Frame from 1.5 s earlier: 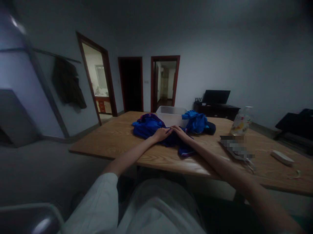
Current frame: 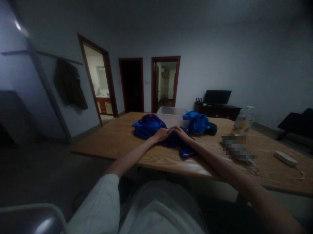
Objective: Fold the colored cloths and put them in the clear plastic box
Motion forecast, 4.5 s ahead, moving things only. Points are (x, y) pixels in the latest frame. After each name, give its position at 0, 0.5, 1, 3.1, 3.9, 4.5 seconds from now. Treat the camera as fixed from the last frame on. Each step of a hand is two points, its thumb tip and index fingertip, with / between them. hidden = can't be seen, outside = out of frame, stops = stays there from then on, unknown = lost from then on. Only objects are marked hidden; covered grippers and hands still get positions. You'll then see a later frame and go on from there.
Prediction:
right hand: (184, 138)/(181, 136) (183, 136)/(180, 134) (181, 133)/(176, 133) (174, 126)/(173, 125) stops

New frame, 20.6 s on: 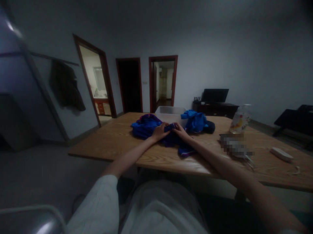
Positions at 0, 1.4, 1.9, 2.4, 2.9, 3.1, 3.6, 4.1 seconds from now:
right hand: (173, 129)/(173, 125) (169, 130)/(170, 130) (171, 131)/(170, 128) (173, 128)/(170, 127) (169, 133)/(168, 130) (170, 132)/(169, 131) (172, 129)/(170, 128) (174, 127)/(171, 125)

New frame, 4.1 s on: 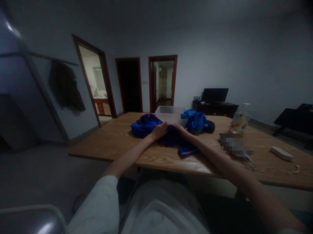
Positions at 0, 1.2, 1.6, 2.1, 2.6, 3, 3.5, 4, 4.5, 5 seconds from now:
right hand: (174, 126)/(171, 125) (172, 132)/(171, 126) (170, 131)/(169, 126) (171, 133)/(170, 129) (173, 133)/(172, 128) (174, 132)/(172, 124) (174, 133)/(175, 129) (171, 134)/(171, 131) (173, 132)/(173, 124) (178, 130)/(176, 125)

